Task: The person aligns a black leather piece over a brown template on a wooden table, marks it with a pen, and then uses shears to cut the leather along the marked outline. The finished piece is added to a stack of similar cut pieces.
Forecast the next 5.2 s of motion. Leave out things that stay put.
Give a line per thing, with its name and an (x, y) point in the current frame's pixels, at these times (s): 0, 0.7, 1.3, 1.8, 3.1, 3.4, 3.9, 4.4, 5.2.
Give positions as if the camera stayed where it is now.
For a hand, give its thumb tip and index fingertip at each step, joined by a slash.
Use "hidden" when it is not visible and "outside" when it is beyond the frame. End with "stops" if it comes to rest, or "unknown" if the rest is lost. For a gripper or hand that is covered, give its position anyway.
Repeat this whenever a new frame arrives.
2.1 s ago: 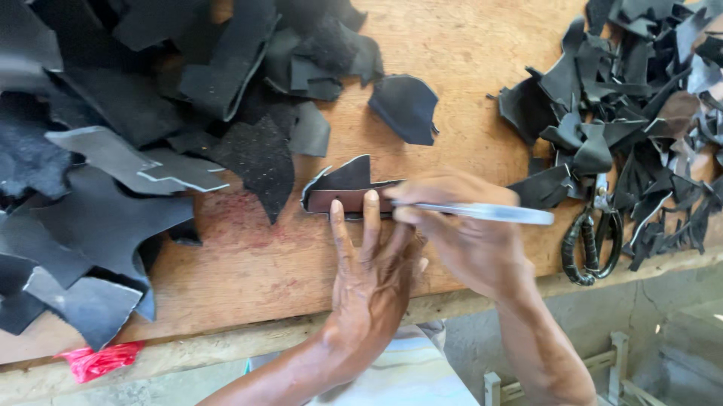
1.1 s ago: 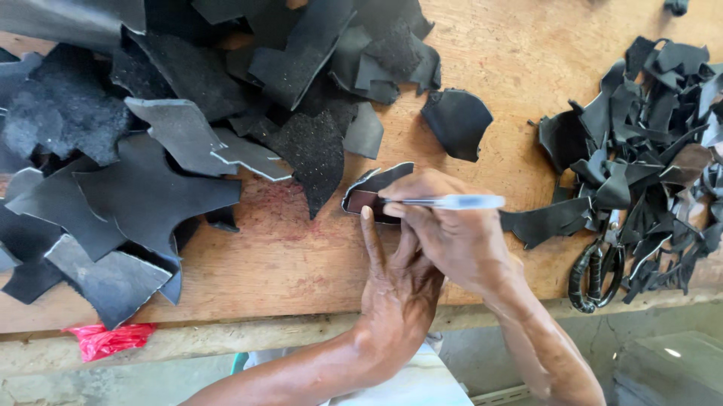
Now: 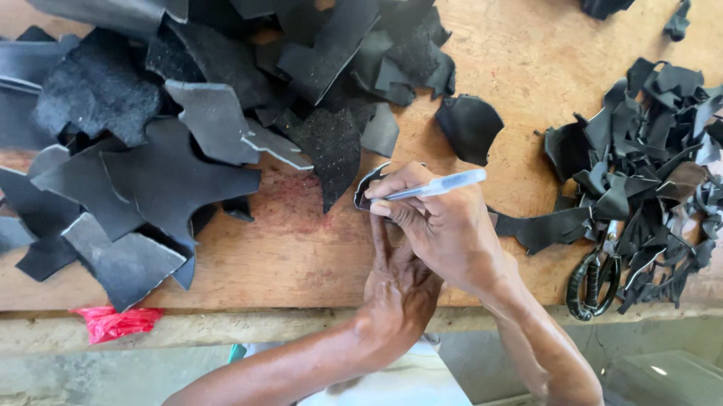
clear ballpoint pen: (433, 187) (416, 197) (433, 177) (484, 193) (420, 184) (418, 177) (446, 185) (498, 198) (530, 216)
left hand: (430, 291)/(446, 251) (427, 293)/(449, 248) (430, 294)/(451, 254) (444, 277)/(462, 225) (434, 288)/(454, 246) (435, 287)/(459, 243) (436, 282)/(460, 232) (446, 278)/(465, 227) (445, 275)/(465, 226)
right hand: (383, 205)/(377, 193) (379, 200)/(374, 188) (385, 189)/(382, 182) (443, 197)/(438, 186) (392, 192)/(386, 183) (382, 191)/(378, 178) (408, 194)/(403, 185) (461, 205)/(458, 196) (492, 215)/(485, 205)

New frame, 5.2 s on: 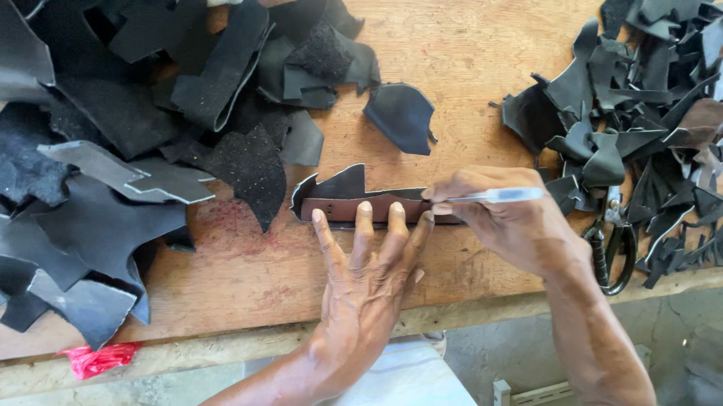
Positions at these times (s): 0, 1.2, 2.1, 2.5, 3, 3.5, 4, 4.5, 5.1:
clear ballpoint pen: (483, 197) (473, 197) (520, 198) (512, 196) (501, 192) (419, 179) (345, 193) (481, 154) (545, 216)
left hand: (419, 271)/(427, 217) (414, 273)/(428, 218) (424, 277)/(435, 217) (427, 277)/(436, 218) (424, 278)/(435, 217) (420, 273)/(422, 225) (420, 279)/(428, 224) (421, 277)/(431, 219) (402, 273)/(432, 211)
right hand: (443, 203)/(433, 193) (420, 203)/(417, 191) (478, 207)/(478, 196) (482, 209)/(477, 197) (469, 206)/(466, 194) (398, 196)/(396, 190) (331, 204)/(334, 198) (416, 183)/(412, 173) (483, 214)/(492, 203)

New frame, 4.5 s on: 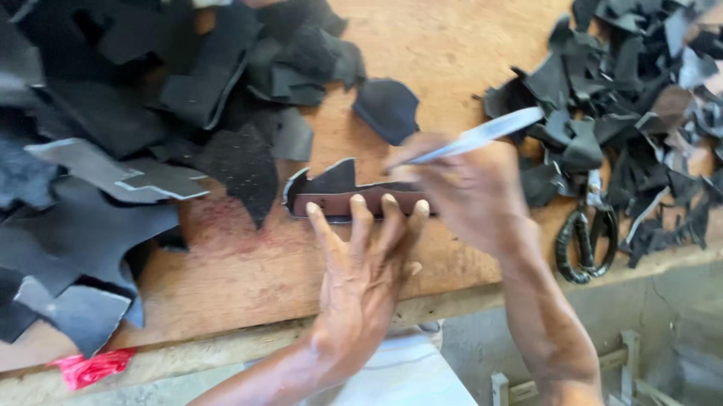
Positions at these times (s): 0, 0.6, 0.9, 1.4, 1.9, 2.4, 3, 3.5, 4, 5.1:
clear ballpoint pen: (465, 141) (529, 199) (524, 202) (521, 211) (494, 246) (502, 240) (472, 246) (439, 251) (385, 245) (532, 229)
left hand: (414, 266)/(421, 209) (396, 262)/(421, 201) (396, 247)/(423, 202) (383, 213)/(429, 201) (387, 213)/(433, 197) (387, 216)/(438, 201) (390, 216)/(418, 220) (391, 208)/(413, 214) (386, 209)/(411, 218) (404, 229)/(419, 204)
right hand: (405, 172)/(401, 163) (470, 202)/(478, 190) (469, 205)/(476, 198) (470, 217)/(475, 207) (445, 238)/(449, 225) (443, 228)/(448, 219) (413, 233)/(419, 222) (386, 229)/(374, 219) (335, 231)/(327, 221) (468, 219)/(472, 208)

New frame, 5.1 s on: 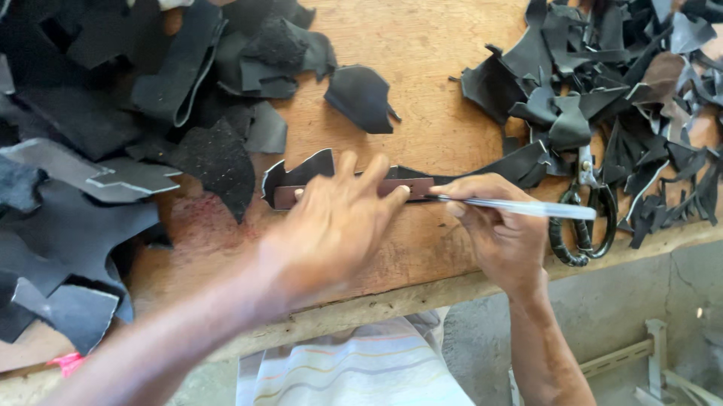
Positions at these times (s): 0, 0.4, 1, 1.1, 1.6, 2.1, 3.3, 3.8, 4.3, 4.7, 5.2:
clear ballpoint pen: (514, 206) (482, 209) (493, 187) (450, 186) (362, 173) (342, 188) (321, 53) stops
black-handled shears: (584, 194) (584, 194) (584, 194) (584, 194) (584, 194) (584, 194) (573, 206) (512, 305) (469, 294) (458, 284) (455, 283)
brown strip template: (373, 189) (373, 189) (373, 189) (373, 189) (373, 189) (373, 189) (340, 169) (324, 170) stops
curved black leather strip: (508, 168) (508, 168) (508, 168) (508, 168) (508, 168) (508, 168) (508, 168) (493, 179) (494, 190) (490, 198) (492, 197)
left hand: (384, 215)/(400, 190) (389, 254)/(401, 187) (409, 252)/(403, 188) (405, 262)/(396, 207) (389, 279)/(400, 231) (386, 279)/(403, 234) (399, 167)/(392, 134) (425, 199)/(426, 173) (438, 190)/(433, 167) (434, 197)/(428, 175) (434, 199)/(428, 179)
right hand: (450, 201)/(453, 190) (427, 203)/(432, 191) (416, 183)/(422, 173) (375, 198)/(369, 186) (307, 194)/(309, 181) (310, 197)/(310, 191) (571, 251)/(578, 230) (502, 353)/(493, 333) (455, 333)/(459, 325) (442, 318)/(455, 317) (442, 319)/(456, 322)

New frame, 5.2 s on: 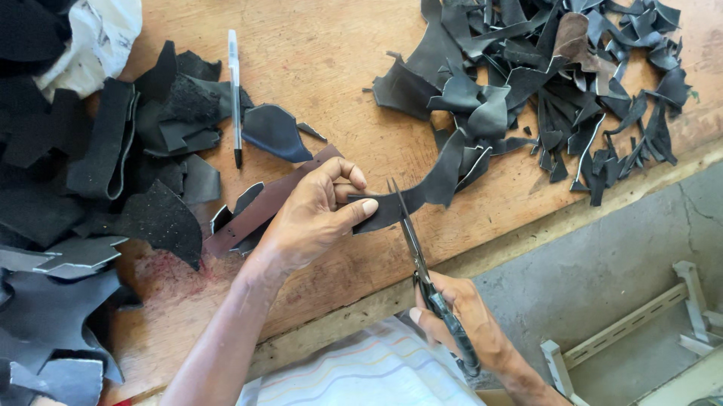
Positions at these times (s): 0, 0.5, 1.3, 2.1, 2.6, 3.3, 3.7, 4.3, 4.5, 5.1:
black-handled shears: (424, 276) (467, 230) (403, 295) (397, 289) (395, 286) (398, 287) (397, 285) (399, 290) (397, 292) (401, 280)
curved black leather strip: (427, 189) (423, 174) stops
small black leather rectangle: hidden (369, 215) (350, 202) (350, 199) (349, 197) (349, 197) (349, 195) (348, 200) (353, 206) (363, 216)
left hand: (373, 204)/(364, 187) (370, 234)/(363, 210) (353, 210)/(351, 191) (352, 204)/(343, 187) (351, 202)/(342, 186) (352, 201)/(345, 185) (351, 200)/(346, 181) (346, 192)/(352, 192) (350, 199)/(358, 199) (361, 206)/(372, 204)
right hand: (413, 315)/(428, 314) (436, 276)/(453, 268) (391, 336)/(411, 324) (384, 320)/(404, 318) (382, 319)/(402, 317) (388, 313)/(408, 319) (386, 312)/(404, 319) (387, 316)/(407, 325) (385, 318)/(404, 322) (395, 311)/(404, 313)

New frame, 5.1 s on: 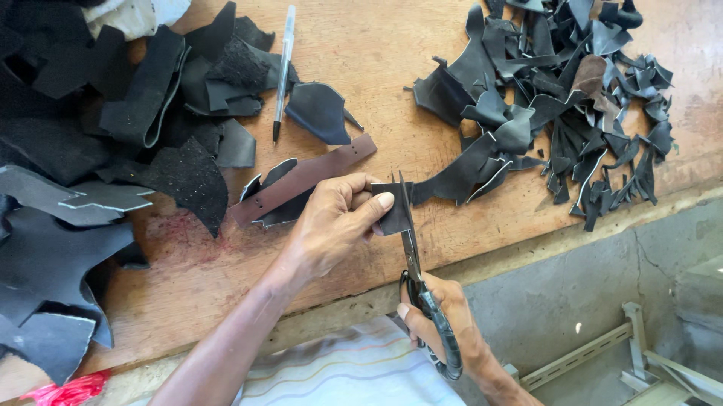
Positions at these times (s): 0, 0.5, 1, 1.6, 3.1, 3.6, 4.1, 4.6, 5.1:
black-handled shears: (416, 276) (436, 271) (431, 181) (466, 176) (454, 257) (412, 296) (401, 294) stops
notched black leather piece: (272, 178) (272, 178) (272, 178) hidden (304, 185) (320, 169) (320, 166) (338, 178) (339, 179)
small black leather rectangle: (391, 209) (399, 215) (377, 195) stops
left hand: (391, 198)/(398, 199) (395, 208)/(398, 203) (342, 193)/(335, 181) (328, 201)/(309, 164) (320, 217)/(306, 157) (340, 195)/(321, 148) (341, 196)/(337, 153) (359, 212)/(356, 162) (360, 214)/(359, 165)
right hand: (401, 309)/(410, 311) (406, 297)/(418, 303) (402, 213)/(413, 209) (427, 208)/(440, 205) (434, 294)/(431, 293) (400, 334)/(411, 334) (383, 335)/(400, 329) (383, 325)/(398, 328) (384, 323)/(400, 329)

